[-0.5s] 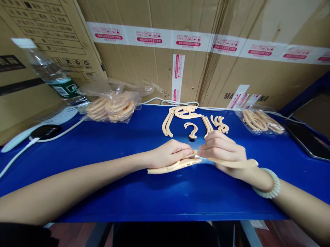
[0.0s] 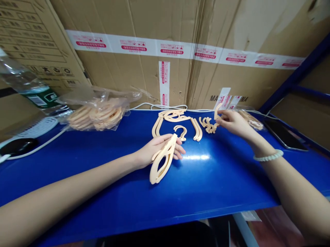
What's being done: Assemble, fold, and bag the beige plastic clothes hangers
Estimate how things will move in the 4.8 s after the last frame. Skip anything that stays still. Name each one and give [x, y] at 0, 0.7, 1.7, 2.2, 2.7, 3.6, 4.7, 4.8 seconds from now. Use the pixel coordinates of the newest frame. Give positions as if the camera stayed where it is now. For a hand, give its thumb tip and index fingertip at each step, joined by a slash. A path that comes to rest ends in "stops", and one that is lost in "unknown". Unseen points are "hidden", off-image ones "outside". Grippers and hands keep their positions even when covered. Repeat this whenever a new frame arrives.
beige folding hanger: [163, 160] [170, 156] [171, 145] [168, 145] [167, 144] [167, 143] [171, 137] [171, 137]
small beige hanger link: [218, 112] [214, 125] hidden hidden hidden hidden hidden hidden
curved beige hanger arm: hidden hidden [198, 135] [200, 136] [206, 127] [201, 131] [198, 125] [198, 125]
left hand: [179, 143]/[180, 144] [174, 137]/[178, 136] [177, 141]/[175, 151] [175, 138]/[170, 148] [171, 135]/[168, 147] [171, 138]/[169, 145] [172, 140]/[176, 131] [170, 139]/[175, 130]
right hand: [216, 119]/[214, 114] [213, 123]/[211, 123] [184, 154]/[187, 156] [185, 155]/[188, 158] [198, 138]/[195, 136] [203, 137]/[198, 136] [188, 154]/[180, 147] [188, 153]/[181, 148]

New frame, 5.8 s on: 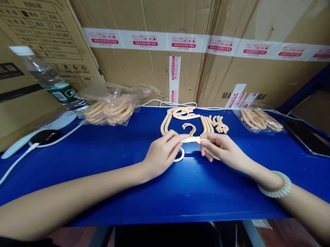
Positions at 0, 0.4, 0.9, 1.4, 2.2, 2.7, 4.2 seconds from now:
beige folding hanger: [180, 143] [179, 150] [179, 151] [174, 150] [175, 150] [176, 145] [173, 144]
small beige hanger link: hidden [211, 162] [209, 162] [205, 144] [219, 123] hidden hidden
left hand: [181, 143]/[189, 136] [182, 149]/[184, 145] [186, 149]/[179, 151] [185, 142]/[182, 149] [178, 134]/[178, 134] [176, 132]/[174, 131] [184, 154]/[184, 163]
right hand: [199, 141]/[201, 148] [194, 149]/[195, 156] [193, 151]/[203, 165] [199, 145]/[201, 154] [225, 123]/[216, 123] [203, 145]/[195, 134] [192, 162]/[190, 156]

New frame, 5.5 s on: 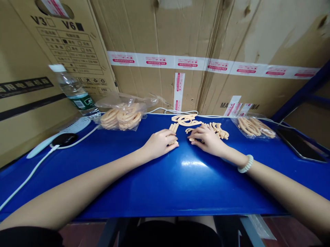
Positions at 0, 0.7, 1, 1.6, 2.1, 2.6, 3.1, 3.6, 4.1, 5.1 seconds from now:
beige folding hanger: [189, 123] [189, 123] [189, 123] [189, 123] [189, 123] [189, 123] [190, 123] [192, 118] [200, 142] [188, 144]
left hand: [178, 144]/[178, 141] [178, 144]/[178, 140] [178, 144]/[178, 140] [179, 143]/[178, 140] [177, 142]/[176, 139] [176, 135]/[176, 130] [184, 126]/[186, 124] [188, 120]/[189, 117] [194, 151]/[193, 134] [186, 140]/[183, 145]
right hand: [191, 142]/[188, 140] [203, 146]/[199, 141] [200, 144]/[197, 144] [196, 137]/[194, 136] [221, 139]/[215, 136] [220, 130]/[217, 125] [223, 124]/[221, 123] [226, 121]/[224, 120] [206, 146]/[210, 150] [211, 136]/[212, 136]

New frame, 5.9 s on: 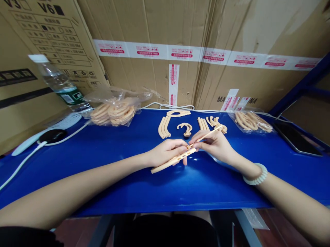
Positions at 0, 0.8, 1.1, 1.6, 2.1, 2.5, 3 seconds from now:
beige folding hanger: [174, 160] [172, 155] [174, 155] [176, 155] [177, 153] [179, 144] [175, 136]
small beige hanger link: [209, 134] [239, 111] [225, 116] [224, 125] hidden hidden hidden
left hand: [190, 148]/[188, 154] [189, 141]/[188, 150] [185, 136]/[187, 141] [182, 135]/[188, 138] [183, 140]/[189, 135] [179, 127]/[185, 133] [180, 132]/[177, 143]
right hand: [192, 145]/[191, 145] [218, 118]/[214, 121] [227, 120]/[224, 121] [224, 124]/[221, 123] [188, 165]/[182, 163] [185, 157]/[185, 157] [192, 144]/[193, 149]

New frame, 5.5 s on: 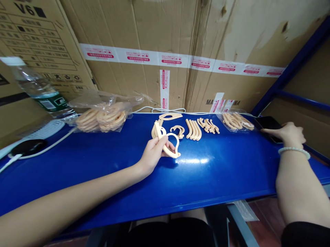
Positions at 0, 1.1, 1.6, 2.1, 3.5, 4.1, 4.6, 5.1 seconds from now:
beige folding hanger: [167, 141] [167, 141] [168, 142] [168, 141] [165, 137] [167, 135] [168, 135] [173, 137]
left hand: [171, 135]/[168, 147] [172, 135]/[168, 147] [172, 135]/[169, 147] [171, 135]/[169, 147] [168, 131]/[165, 141] [170, 136]/[172, 134] [168, 135]/[171, 141] [172, 140]/[176, 135]

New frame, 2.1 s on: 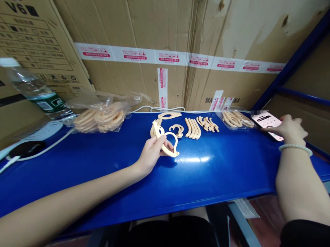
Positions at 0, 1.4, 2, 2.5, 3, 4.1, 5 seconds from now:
beige folding hanger: [166, 141] [163, 136] [166, 134] [166, 135] [171, 136] [162, 147] [159, 148]
small beige hanger link: hidden hidden hidden hidden hidden [188, 149] [211, 122]
left hand: [170, 134]/[167, 146] [166, 130]/[163, 140] [168, 135]/[170, 134] [166, 134]/[169, 140] [170, 140]/[175, 134] [172, 142]/[165, 146] [164, 134]/[167, 133]

